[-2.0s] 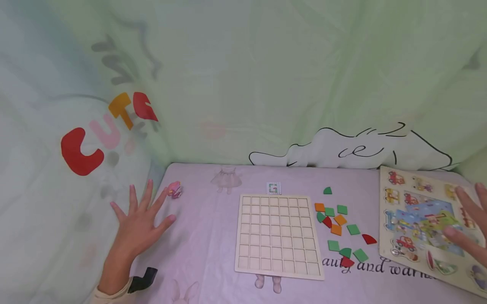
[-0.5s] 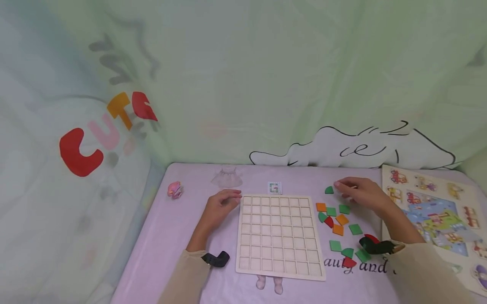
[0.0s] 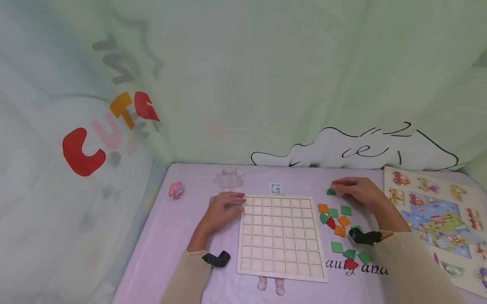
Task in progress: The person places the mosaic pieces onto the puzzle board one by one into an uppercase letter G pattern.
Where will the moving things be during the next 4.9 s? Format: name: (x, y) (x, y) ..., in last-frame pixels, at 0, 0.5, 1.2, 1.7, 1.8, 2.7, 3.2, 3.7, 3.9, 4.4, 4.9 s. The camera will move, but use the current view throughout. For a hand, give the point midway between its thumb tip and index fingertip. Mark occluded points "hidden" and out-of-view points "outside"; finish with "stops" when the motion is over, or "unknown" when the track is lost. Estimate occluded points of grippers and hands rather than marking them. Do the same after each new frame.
green quarter-circle mosaic piece: (331, 192) (330, 192) (332, 191) (332, 191) (332, 191) (332, 192) (315, 198) (296, 206) (289, 209) (286, 209) (286, 211)
right hand: (342, 184) (340, 190) (343, 192) (344, 193) (344, 192) (341, 192) (327, 197) (307, 204) (302, 207) (297, 207) (297, 209)

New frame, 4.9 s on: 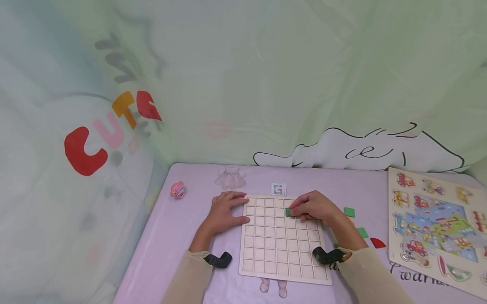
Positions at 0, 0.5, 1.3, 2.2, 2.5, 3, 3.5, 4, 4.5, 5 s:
orange square mosaic piece: (326, 209) (326, 209) (326, 209) (326, 209) (326, 209) (326, 209) (326, 209) (327, 210) (319, 205) (296, 205)
right hand: (300, 211) (301, 212) (302, 213) (304, 211) (318, 203) (336, 206) (336, 209) (336, 210) (328, 205) (307, 202)

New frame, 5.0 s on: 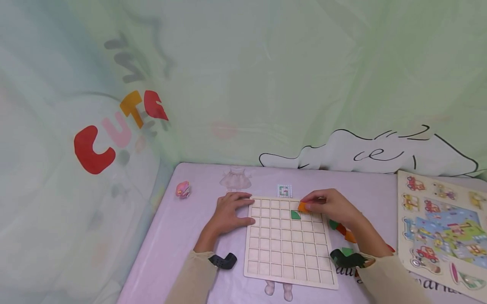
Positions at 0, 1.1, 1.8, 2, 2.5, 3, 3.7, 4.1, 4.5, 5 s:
orange square mosaic piece: (302, 207) (285, 212) stops
right hand: (313, 204) (296, 209) (295, 211) (295, 212) (296, 212) (296, 212) (299, 210) (316, 203) (343, 206) (356, 216)

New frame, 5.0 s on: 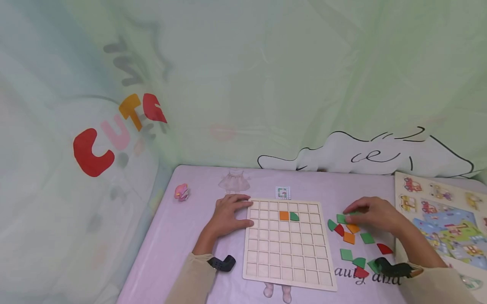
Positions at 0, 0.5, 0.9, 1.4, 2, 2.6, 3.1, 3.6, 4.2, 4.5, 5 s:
green square mosaic piece: (342, 219) (342, 218) (341, 216) (322, 206) (287, 209) (275, 212) stops
right hand: (354, 217) (354, 218) (355, 215) (334, 205) (299, 207) (288, 209) (286, 212) (284, 213) (285, 213) (286, 212) (299, 203)

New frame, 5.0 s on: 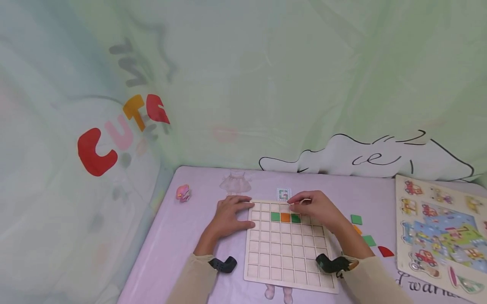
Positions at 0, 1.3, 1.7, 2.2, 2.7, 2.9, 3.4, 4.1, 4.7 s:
green quarter-circle mosaic piece: (333, 226) (333, 226) (334, 227) (334, 222) (331, 216) (323, 215) (294, 214) (270, 214) (267, 216)
right hand: (301, 205) (342, 226) (343, 226) (344, 224) (341, 218) (333, 216) (305, 212) (283, 211) (280, 214)

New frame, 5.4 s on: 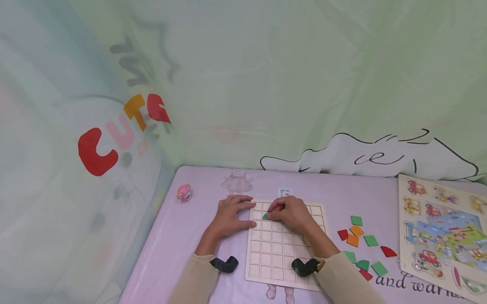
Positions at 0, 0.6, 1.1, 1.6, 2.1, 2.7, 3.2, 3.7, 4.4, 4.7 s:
green square mosaic piece: (356, 220) (356, 220) (356, 220) (356, 220) (356, 220) (356, 220) (357, 220) (356, 219) (330, 211) (303, 213)
right hand: (280, 214) (281, 215) (284, 216) (316, 214) (356, 211) (365, 216) (366, 220) (367, 219) (338, 209) (314, 211)

